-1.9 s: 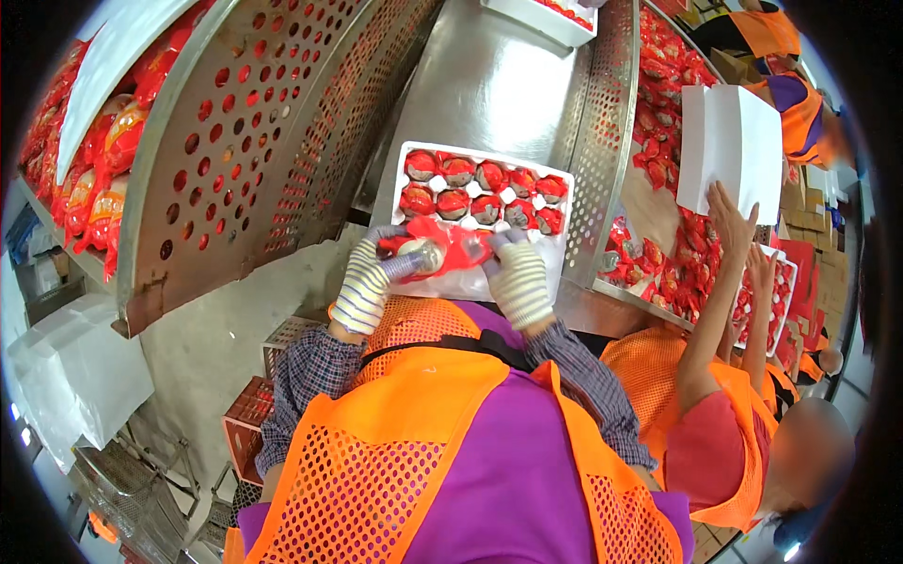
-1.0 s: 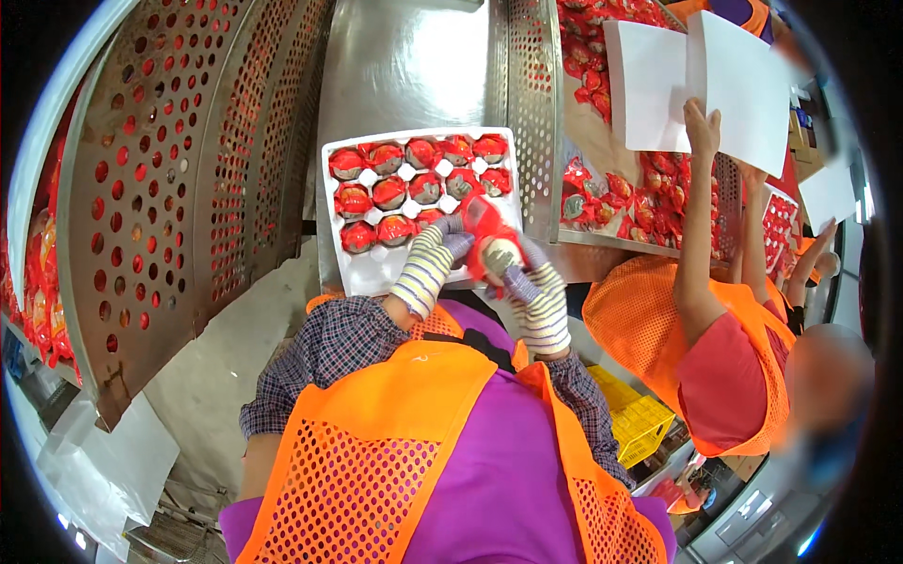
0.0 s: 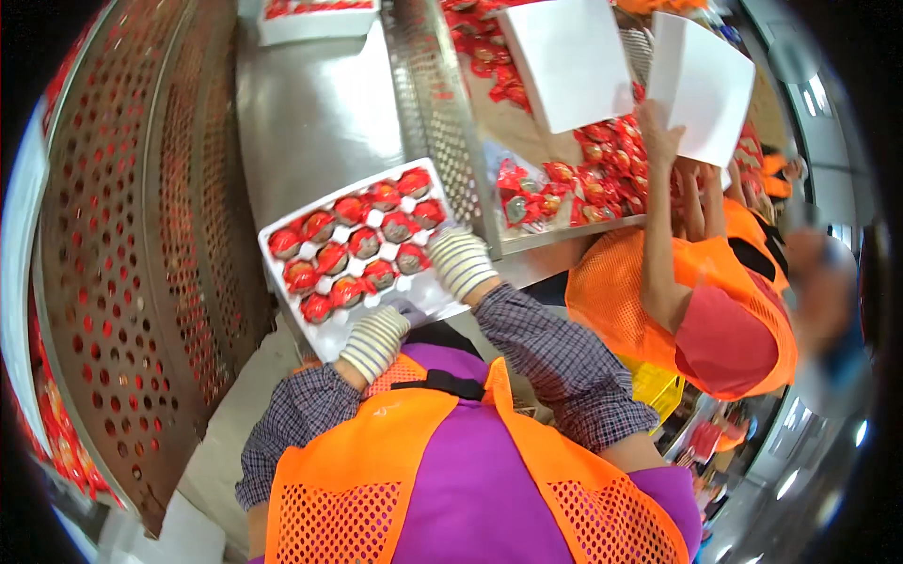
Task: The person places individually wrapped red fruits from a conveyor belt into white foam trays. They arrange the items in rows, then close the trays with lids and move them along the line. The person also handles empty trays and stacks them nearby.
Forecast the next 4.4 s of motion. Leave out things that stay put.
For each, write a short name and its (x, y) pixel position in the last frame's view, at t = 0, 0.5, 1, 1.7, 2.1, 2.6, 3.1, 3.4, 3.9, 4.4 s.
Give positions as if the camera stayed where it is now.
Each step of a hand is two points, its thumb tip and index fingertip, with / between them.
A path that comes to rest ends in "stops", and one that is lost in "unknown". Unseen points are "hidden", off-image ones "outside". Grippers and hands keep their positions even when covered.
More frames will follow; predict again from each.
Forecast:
red wrapped fruit: hidden hidden hidden (510, 127) (416, 205) (303, 326) (330, 326) (337, 329) (347, 328) (360, 320)
red wrapped fruit: hidden hidden hidden (564, 180) (500, 205) (443, 275) (433, 262) (432, 265) (442, 268) (446, 269)
left hand: (402, 332)/(416, 320) (415, 285)/(423, 267) (543, 191)/(549, 193) (505, 122)/(503, 116) (400, 208)/(397, 180) (306, 307)/(295, 301) (310, 310)/(313, 305) (313, 311)/(315, 306) (330, 303)/(324, 298) (332, 291)/(321, 299)
right hand: (439, 255)/(443, 254) (526, 206)/(527, 196) (499, 210)/(499, 185) (573, 178)/(567, 169) (541, 214)/(514, 185) (459, 290)/(447, 260) (451, 263)/(449, 251) (449, 261)/(445, 251) (452, 261)/(454, 258) (411, 311)/(404, 283)

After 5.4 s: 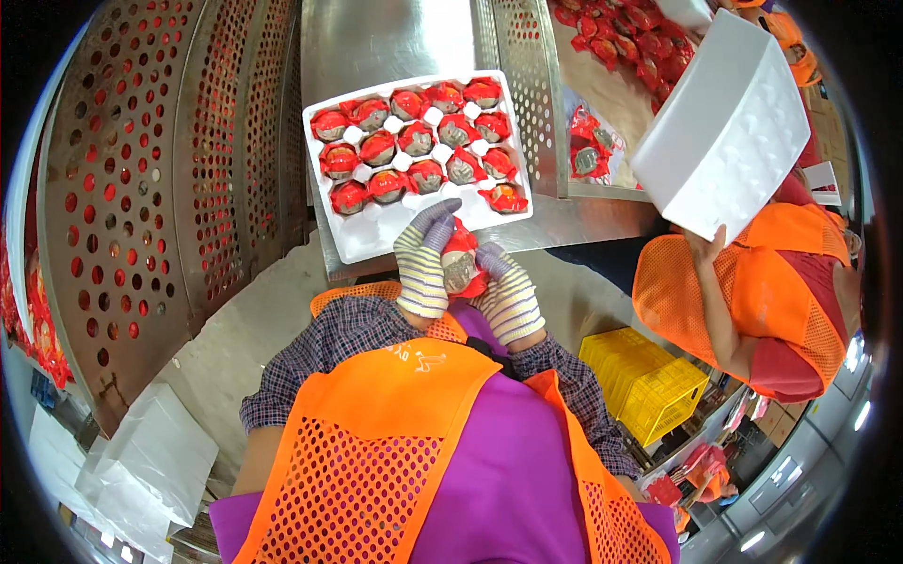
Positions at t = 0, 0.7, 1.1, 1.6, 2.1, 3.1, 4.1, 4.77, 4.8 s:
red wrapped fruit: (460, 264) (475, 255) (477, 238) (434, 216) (445, 213) hidden (435, 213) stops
red wrapped fruit: hidden hidden hidden hidden hidden (574, 57) (612, 62) (391, 162) (377, 170)
red wrapped fruit: hidden hidden hidden hidden hidden hidden (641, 133) (535, 168) (529, 169)
left hand: (449, 221)/(455, 204) (437, 224)/(450, 250) (435, 250)/(449, 260) (393, 255)/(401, 259) (396, 258)/(401, 264) (567, 64)/(575, 53) (606, 49)/(605, 57) (379, 133)/(402, 136) (365, 141)/(381, 146)
right hand: (484, 249)/(472, 246) (455, 277)/(473, 237) (466, 257)/(472, 225) (437, 228)/(438, 205) (442, 222)/(456, 206) (564, 113)/(571, 94) (663, 166)/(649, 129) (567, 193)/(555, 150) (555, 197)/(549, 155)

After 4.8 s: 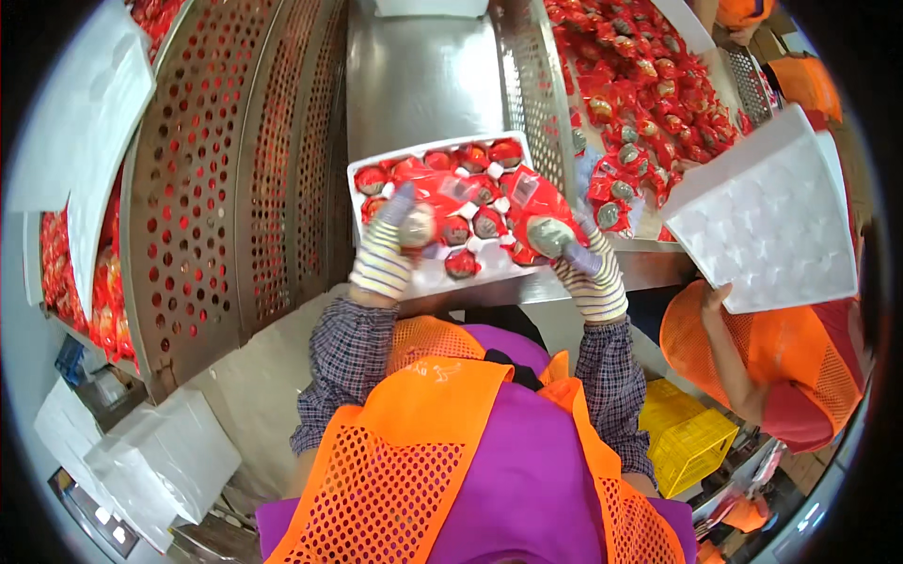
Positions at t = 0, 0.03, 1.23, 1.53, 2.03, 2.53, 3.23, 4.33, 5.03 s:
red wrapped fruit: (419, 219) (408, 226) (414, 288) (411, 283) (405, 277) (402, 272) (399, 285) (395, 278) (395, 278)
red wrapped fruit: (543, 226) (538, 226) (492, 255) (492, 256) (491, 258) (492, 259) hidden (495, 258) (495, 258)
left hand: (409, 194)/(430, 196) (398, 200)/(412, 204) (402, 302)/(403, 283) (410, 288)/(411, 266) (415, 280)/(404, 271) (401, 284)/(397, 275) (402, 285)/(399, 278) (381, 259)/(378, 249) (417, 246)/(415, 228)
right hand: (570, 247)/(562, 208) (560, 251)/(558, 212) (491, 270)/(497, 246) (493, 270)/(499, 248) (498, 262)/(501, 251) (494, 272)/(500, 254) (489, 256)/(490, 254) (632, 183)/(640, 179) (549, 137)/(581, 98)

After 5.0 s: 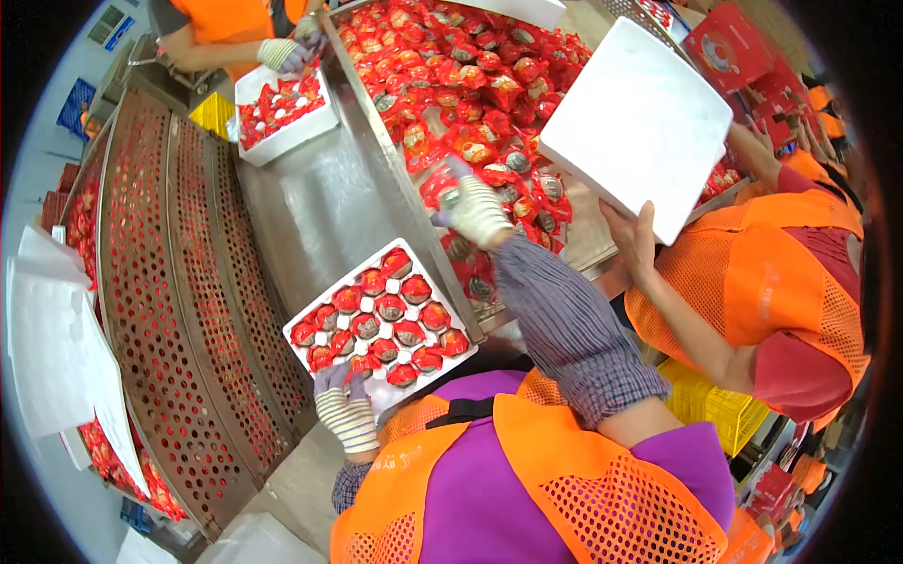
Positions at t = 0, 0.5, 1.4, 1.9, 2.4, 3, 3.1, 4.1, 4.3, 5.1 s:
red wrapped fruit: (443, 189) (464, 353) (345, 452) (316, 441) (316, 434) (335, 411) (339, 407) (338, 427) stops
left hand: (356, 377)/(348, 365) (466, 307)/(464, 287) (412, 414)/(406, 398) (383, 401)/(366, 383) (377, 401)/(371, 385) (384, 386)/(377, 379) (386, 386)/(378, 379) (375, 354)/(364, 346) (369, 356)/(360, 346) (314, 322)/(307, 313)
right hand: (436, 220)/(453, 160) (480, 346)/(486, 273) (415, 425)/(403, 390) (394, 385)/(384, 364) (394, 383)/(392, 374) (400, 384)/(404, 376) (399, 384)/(403, 374) (431, 286)/(431, 275) (412, 279)/(417, 273) (367, 293)/(359, 281)

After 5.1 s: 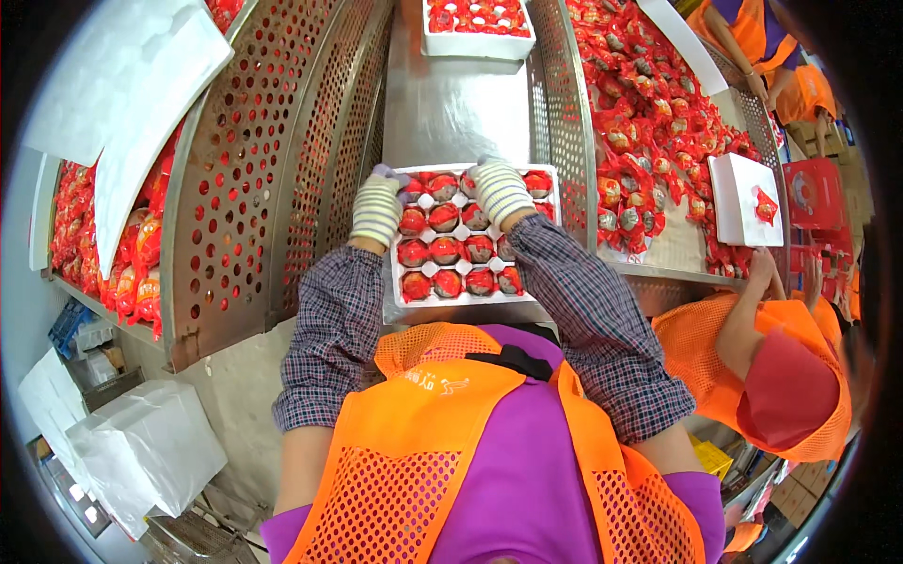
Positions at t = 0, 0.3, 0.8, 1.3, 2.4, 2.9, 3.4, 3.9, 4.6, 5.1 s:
white foam tray: (470, 234) (473, 234) (472, 233) (469, 231) (454, 242) (423, 280) (428, 280) (433, 267) (450, 267) (453, 261)
white foam lid: hidden hidden hidden hidden (537, 212) (496, 221) (486, 224) (506, 156) (465, 232) (457, 249)
left hand: (407, 192)/(404, 180) (389, 229)/(392, 227) (405, 236)/(406, 220) (401, 237)/(405, 209) (374, 269)/(383, 246) (357, 321)/(363, 291) (365, 321)/(378, 293) (364, 305)/(378, 284) (349, 227)/(372, 226) (396, 269)/(371, 248)
right hand: (479, 191)/(476, 178) (528, 242)/(557, 211) (530, 239)/(557, 208) (537, 229)/(564, 205) (535, 243)/(546, 216) (511, 233)/(538, 229) (492, 227)/(509, 218) (553, 141)/(572, 139) (531, 284)/(536, 254) (511, 274)/(538, 239)

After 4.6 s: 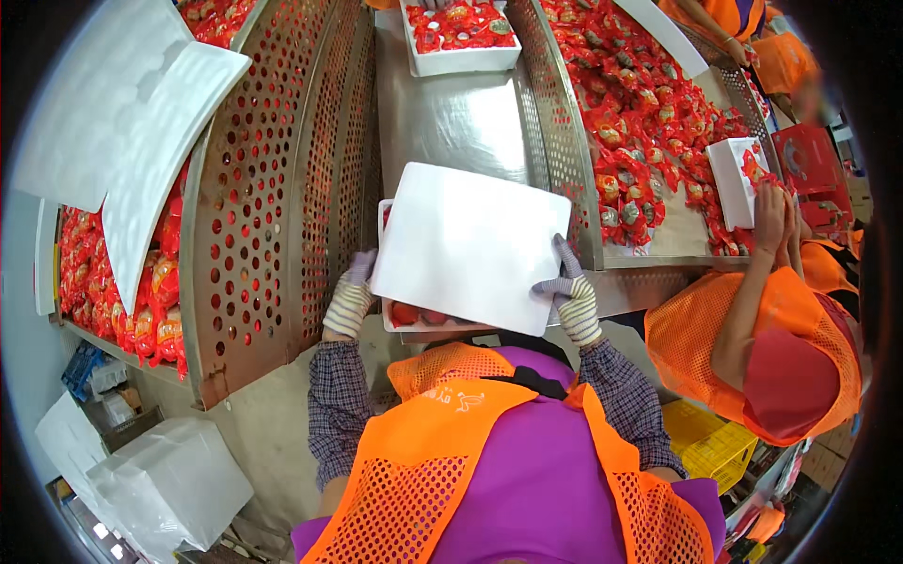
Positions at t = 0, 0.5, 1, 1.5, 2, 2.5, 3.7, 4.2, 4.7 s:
white foam tray: (459, 282) (464, 277) (469, 275) (474, 270) (449, 298) (469, 291) (449, 288) (464, 182) (486, 144)
white foam lid: (470, 247) (464, 264) (467, 264) (473, 261) (447, 290) (477, 337) (450, 279) (463, 169) (485, 128)
left hand: (356, 253)/(378, 250) (406, 289)/(379, 271) (412, 264)/(391, 257) (419, 259)/(412, 260) (387, 286)/(397, 282) (369, 275)/(378, 261) (390, 288)/(392, 285) (405, 168)/(398, 176) (434, 119)/(407, 136)
right hand: (539, 290)/(541, 260) (519, 283)/(541, 245) (502, 275)/(543, 235) (521, 250)/(553, 228) (502, 274)/(521, 259) (551, 263)/(555, 226) (523, 306)/(522, 309) (524, 198)/(541, 203) (540, 162)/(543, 183)

